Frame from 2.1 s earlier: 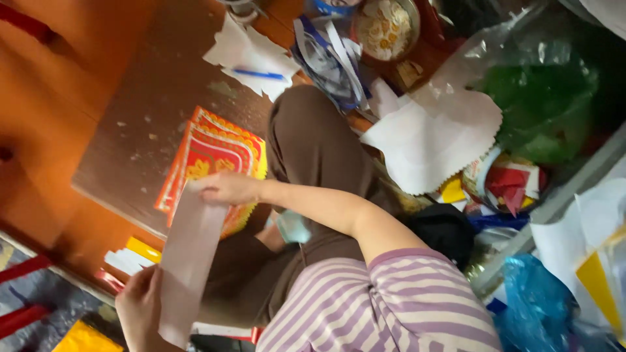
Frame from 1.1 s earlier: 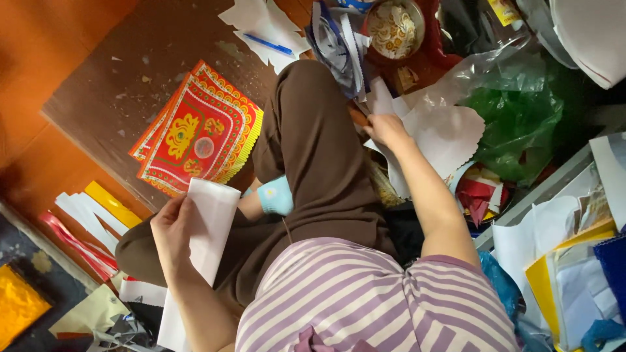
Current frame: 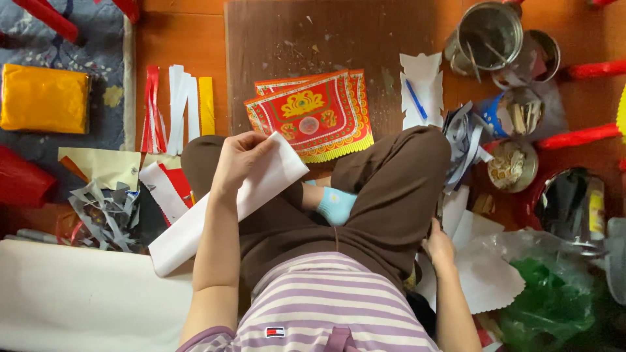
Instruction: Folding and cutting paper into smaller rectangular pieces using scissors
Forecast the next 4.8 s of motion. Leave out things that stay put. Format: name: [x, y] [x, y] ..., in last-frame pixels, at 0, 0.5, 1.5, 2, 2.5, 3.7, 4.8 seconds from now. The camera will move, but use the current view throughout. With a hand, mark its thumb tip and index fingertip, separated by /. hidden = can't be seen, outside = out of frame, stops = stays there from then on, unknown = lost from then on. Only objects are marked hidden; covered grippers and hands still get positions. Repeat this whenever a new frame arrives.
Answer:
folded white paper strip: [235, 203] [239, 199] [257, 205] [257, 206] [268, 211] [356, 208] [305, 55]
gold-handled scissors: [436, 215] [463, 210] [365, 219] [368, 218] [374, 218] [439, 242] hidden
left hand: [278, 141]/[273, 145] [298, 144]/[298, 141] [327, 154]/[328, 152] [332, 160]/[333, 158] [349, 168]/[351, 166] [449, 191]/[450, 191] [275, 93]/[277, 82]
right hand: [424, 241]/[433, 221] [447, 215]/[457, 207] [352, 225]/[355, 208] [354, 223]/[362, 220] [362, 222]/[369, 226] [423, 246]/[430, 245] [327, 112]/[326, 104]

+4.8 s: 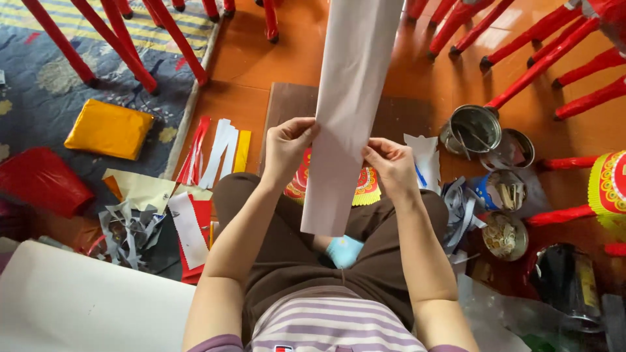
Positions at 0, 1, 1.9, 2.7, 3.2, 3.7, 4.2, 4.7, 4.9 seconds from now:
folded white paper strip: [347, 108] [338, 164] [321, 163] [324, 188] [334, 201] [353, 195] [363, 197] [363, 180] [360, 184]
left hand: [322, 130]/[324, 123] [324, 153]/[327, 140] [269, 148]/[273, 137] [353, 188]/[350, 187] [350, 190]/[347, 196] [335, 203]/[323, 197] [318, 204]/[309, 198] [321, 187]/[320, 175] [319, 191]/[320, 179]
right hand: [357, 149]/[356, 145] [358, 154]/[356, 136] [378, 182]/[357, 181] [360, 186]/[361, 183] [355, 186]/[357, 172] [376, 181]/[378, 189] [410, 174]/[414, 188] [421, 166]/[417, 184] [419, 171]/[414, 188]

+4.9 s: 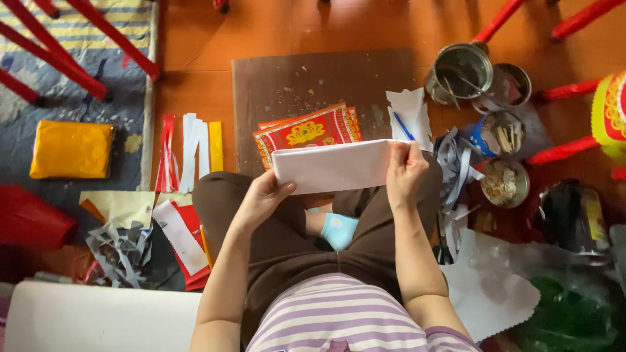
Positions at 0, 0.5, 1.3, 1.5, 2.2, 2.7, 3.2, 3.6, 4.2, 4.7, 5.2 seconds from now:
folded white paper strip: [337, 166] [326, 177] [334, 156] [337, 148] [276, 126] [304, 141] [306, 143] [306, 139] [307, 140] [307, 134] [309, 138]
gold-handled scissors: [438, 277] [438, 277] [438, 277] [438, 277] [438, 277] [438, 277] [443, 248] [418, 227] [366, 183] [314, 151] [319, 173]
left hand: [295, 183]/[294, 168] [275, 169]/[275, 161] [294, 162]/[294, 161] [302, 157]/[299, 145] [273, 139]/[280, 139] [299, 153]/[300, 160] [301, 156]/[301, 160] [302, 150]/[304, 155] [302, 149]/[300, 156] [302, 143]/[301, 150] [305, 147]/[304, 153]
right hand: [398, 140]/[397, 159] [383, 153]/[387, 170] [387, 143]/[383, 157] [388, 139]/[382, 151] [338, 124]/[326, 98] [449, 218]/[452, 219] [440, 263]/[444, 257] [431, 272]/[438, 257] [369, 203]/[369, 198] [308, 154]/[314, 158] [333, 175]/[322, 173]

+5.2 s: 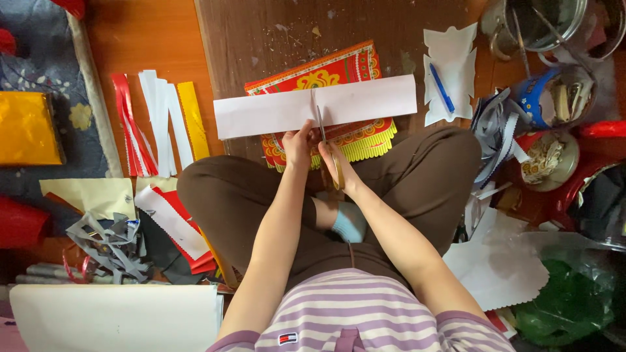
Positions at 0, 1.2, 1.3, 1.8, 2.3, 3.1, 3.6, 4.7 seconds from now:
folded white paper strip: [315, 107] [322, 112] [323, 112] [327, 118] [286, 122] [305, 176] [298, 188] [328, 234]
gold-handled scissors: [328, 152] [331, 147] [332, 147] [336, 151] [339, 153] [347, 179] [347, 156] [373, 189]
left hand: [310, 120]/[308, 126] [318, 122]/[316, 126] [319, 124]/[317, 129] [321, 128]/[320, 135] [327, 128]/[323, 134] [300, 182]/[300, 175] [273, 187]/[278, 170] [305, 218]/[308, 211]
right hand: [343, 143]/[328, 139] [320, 140]/[319, 134] [321, 143]/[320, 136] [320, 146]/[318, 142] [325, 148]/[325, 147] [323, 169]/[328, 153] [335, 154]/[331, 146] [348, 205]/[338, 199]

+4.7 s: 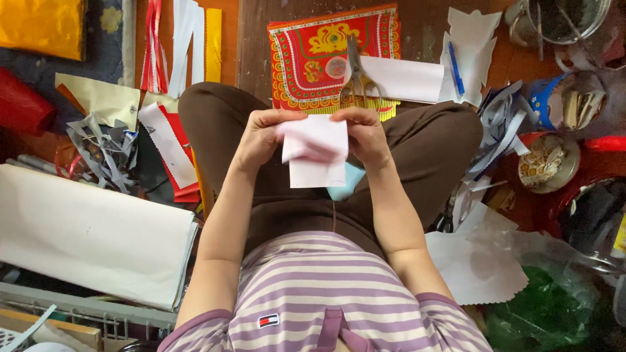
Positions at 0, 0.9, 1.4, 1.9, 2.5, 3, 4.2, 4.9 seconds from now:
folded white paper strip: [316, 150] [312, 108] [324, 120] [328, 125] [338, 110] [341, 78] [313, 40] [326, 43]
gold-handled scissors: [357, 78] [357, 78] [357, 78] [357, 78] [357, 78] [357, 78] [359, 66] [334, 78]
left hand: [297, 125]/[302, 118] [302, 111]/[292, 98] [300, 113]/[300, 100] [302, 109]/[304, 103] [316, 116]/[316, 114] [316, 97]/[320, 90] [306, 50]/[298, 58] [320, 53]/[314, 60]
right hand: [342, 129]/[333, 117] [340, 112]/[338, 84] [339, 107]/[341, 95] [342, 101]/[343, 99] [362, 86]/[363, 86] [361, 81]/[363, 66] [348, 88]/[356, 81] [325, 81]/[336, 90]

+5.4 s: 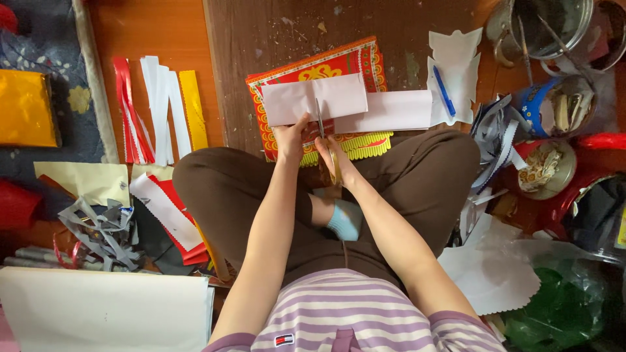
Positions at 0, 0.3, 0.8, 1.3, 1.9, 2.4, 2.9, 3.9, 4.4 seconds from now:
folded white paper strip: [314, 100] [318, 101] [324, 108] [323, 106] [325, 105] [331, 109] [310, 112] [351, 105] [349, 110]
gold-handled scissors: [327, 147] [329, 146] [331, 144] [332, 142] [335, 141] [337, 140] [338, 139] [332, 154] [332, 154]
left hand: [308, 109]/[299, 109] [312, 112]/[305, 115] [318, 118]/[312, 120] [316, 116]/[309, 118] [318, 118]/[311, 119] [325, 119]/[318, 120] [327, 123]/[322, 124] [348, 128]/[340, 116] [347, 123]/[333, 116]
right hand: [335, 136]/[323, 138] [332, 143]/[326, 144] [318, 144]/[318, 140] [316, 138]/[317, 134] [326, 128]/[319, 122] [327, 128]/[323, 137] [326, 123]/[323, 137] [388, 124]/[390, 120] [413, 98]/[409, 102]

